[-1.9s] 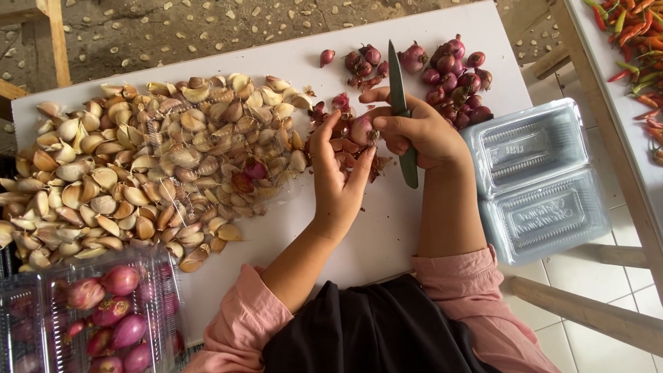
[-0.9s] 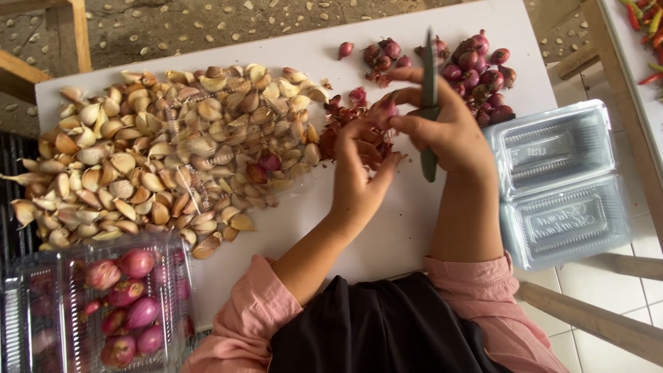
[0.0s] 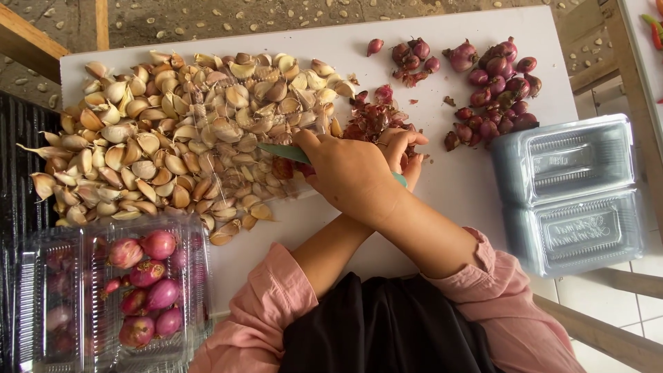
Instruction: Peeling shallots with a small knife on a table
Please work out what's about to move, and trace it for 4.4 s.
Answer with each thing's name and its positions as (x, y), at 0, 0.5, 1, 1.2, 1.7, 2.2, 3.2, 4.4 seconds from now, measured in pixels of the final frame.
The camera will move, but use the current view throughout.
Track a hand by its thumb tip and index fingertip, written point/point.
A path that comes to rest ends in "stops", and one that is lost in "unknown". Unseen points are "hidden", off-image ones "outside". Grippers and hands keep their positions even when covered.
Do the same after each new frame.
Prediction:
small green knife: (326, 164) (471, 53) (480, 34) (463, 32) (455, 70) (443, 122) (421, 142) (450, 140)
medium pink shallot: (345, 151) (314, 169) stops
large red shallot: (462, 57) (463, 55) (463, 52) (451, 52) (443, 65) (394, 113) (372, 112) (375, 115)
left hand: (419, 159)/(424, 144) (419, 155)/(426, 145) (415, 146)/(424, 133) (415, 147)/(424, 135) (409, 139)/(406, 110) (373, 123)/(375, 105) (368, 128)/(354, 101) (363, 127)/(364, 88)
right hand: (315, 181)/(310, 147) (444, 74)/(458, 59) (462, 64)/(485, 30) (472, 62)/(472, 25) (423, 82)/(476, 15) (410, 135)/(440, 58) (430, 142)/(406, 102) (449, 131)/(423, 103)

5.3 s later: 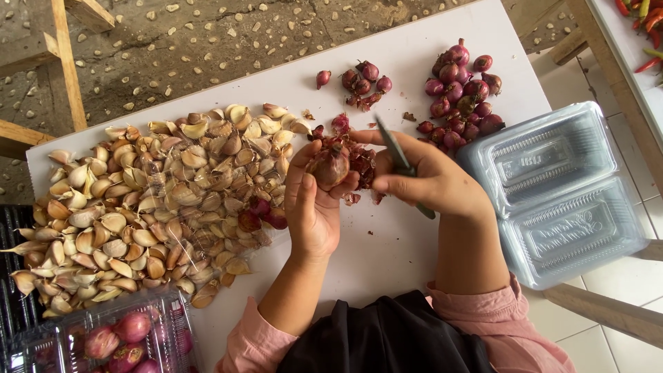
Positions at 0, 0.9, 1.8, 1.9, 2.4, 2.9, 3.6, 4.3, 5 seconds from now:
small green knife: (402, 166) (372, 170) (390, 179) (385, 183) (376, 173) (376, 170) (392, 177) (370, 150) (209, 229)
large red shallot: (330, 166) (330, 163) (335, 169) (332, 171) (345, 181) (340, 174) (337, 171) (343, 142) (182, 244)
left hand: (307, 175)/(315, 143) (339, 179)/(315, 151) (313, 180)/(325, 153) (303, 175)/(323, 158) (324, 181)/(334, 161) (321, 176)/(327, 153) (311, 172)/(326, 156) (347, 168)/(364, 158) (383, 168)/(386, 155)
right hand: (378, 186)/(357, 135) (378, 173)/(353, 135) (389, 179)/(356, 135) (388, 184)/(355, 135) (381, 177)/(353, 145) (381, 176)/(355, 143) (389, 176)/(359, 132) (379, 161)/(358, 124) (206, 237)/(190, 219)

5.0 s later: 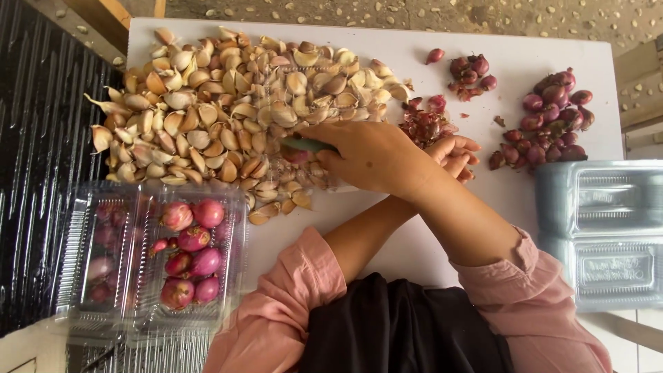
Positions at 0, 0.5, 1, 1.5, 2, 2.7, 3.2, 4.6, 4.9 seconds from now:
small green knife: (321, 147) (325, 147) (315, 143) (318, 149) (429, 67) (478, 52) (499, 74) (497, 121) (505, 128)
large red shallot: (295, 151) (310, 165) (308, 172) stops
small red shallot: (435, 55) (435, 55) (435, 55) (435, 55) (435, 55) (435, 55) (435, 55) (449, 117) (457, 120)
cluster of unpeeled shallots: (468, 70) (468, 70) (468, 70) (468, 70) (468, 70) (464, 87) (494, 119) stops
clear plastic clamshell box: (314, 124) (316, 128) (327, 126) (327, 128) (339, 135) stops
left hand: (468, 157)/(475, 146) (470, 160)/(479, 149) (468, 158)/(479, 147) (469, 159)/(479, 147) (452, 152)/(461, 133) (442, 140)/(445, 115) (438, 138)/(437, 116) (443, 135)/(444, 115) (451, 126)/(456, 97)
right hand: (321, 153)/(303, 133) (321, 164)/(323, 130) (326, 158)/(333, 145) (326, 163)/(334, 153) (407, 86)/(416, 62) (454, 63)/(478, 66) (476, 96)/(489, 93) (452, 116)/(460, 95) (464, 125)/(469, 99)

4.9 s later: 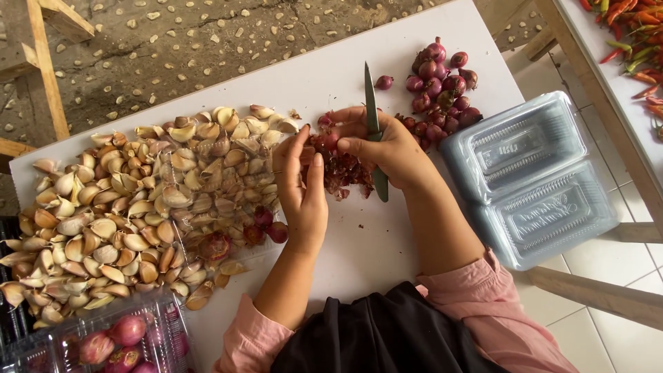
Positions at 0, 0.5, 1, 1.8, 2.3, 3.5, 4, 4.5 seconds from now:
small green knife: (374, 133) (366, 143) (331, 176) (341, 170) stops
small red shallot: (331, 140) (322, 151) (291, 145) (296, 145) (296, 151) (291, 147) stops
left hand: (315, 157)/(305, 129) (327, 159)/(316, 138) (290, 161)/(282, 134) (289, 159)/(289, 133) (299, 155)/(290, 139) (291, 153)/(286, 131) (297, 157)/(285, 136) (294, 156)/(284, 139)
right hand: (334, 145)/(332, 118) (344, 139)/(331, 137) (329, 176)/(299, 136) (337, 163)/(309, 134) (336, 165)/(309, 136) (337, 169)/(310, 143) (332, 169)/(305, 138) (336, 165)/(310, 134)

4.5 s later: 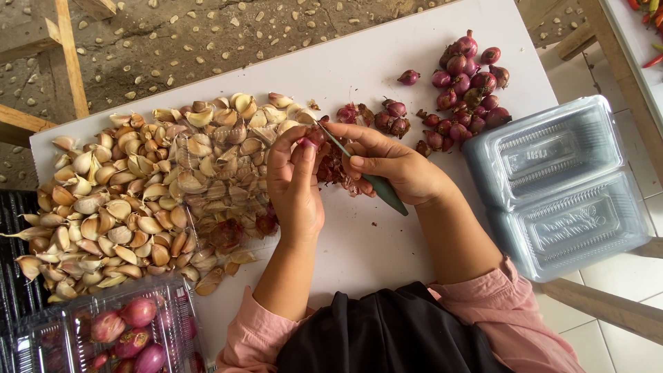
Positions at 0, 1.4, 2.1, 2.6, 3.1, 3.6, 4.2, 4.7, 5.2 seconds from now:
left hand: (311, 148)/(302, 130) (303, 146)/(291, 130) (320, 150)/(299, 139) (327, 151)/(308, 132) (321, 152)/(302, 134) stops
right hand: (354, 161)/(329, 127) (360, 162)/(338, 104) (349, 172)/(325, 128) (354, 164)/(328, 128) (357, 169)/(329, 129) (354, 166)/(327, 130) (355, 171)/(329, 128) (356, 162)/(332, 124) (353, 166)/(329, 134)

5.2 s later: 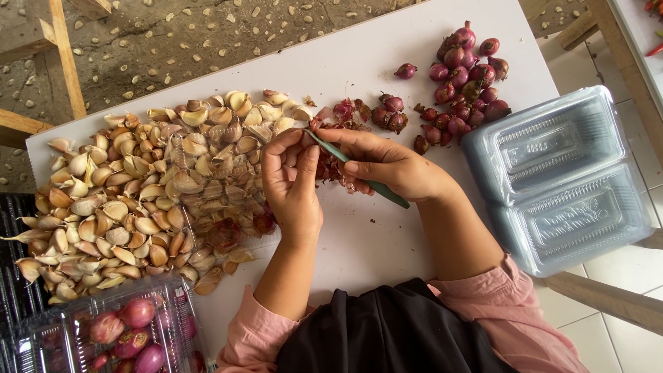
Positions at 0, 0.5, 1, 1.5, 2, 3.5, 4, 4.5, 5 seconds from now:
small green knife: (355, 168) (355, 169) (369, 151) (378, 132) (384, 147) (409, 69) (397, 83) (401, 85) (385, 141)
small red shallot: (309, 139) (310, 138) (308, 137) (309, 139) (333, 145) (245, 237) stops
dark red shallot: hidden hidden hidden hidden hidden (391, 108) (390, 102) (389, 97) (335, 136)
left hand: (313, 148)/(298, 138) (312, 149)/(301, 133) (306, 147)/(300, 124) (297, 147)/(297, 130) (316, 148)/(323, 133) (346, 157)/(343, 138) (328, 161)/(330, 146) (336, 155)/(331, 141) (334, 152)/(326, 124)
right hand: (348, 164)/(323, 131) (347, 165)/(319, 122) (358, 142)/(339, 102) (354, 145)/(351, 138) (349, 151)/(341, 127) (402, 93)/(419, 96) (394, 107)/(404, 87) (380, 112)/(386, 104) (369, 130)/(351, 114)

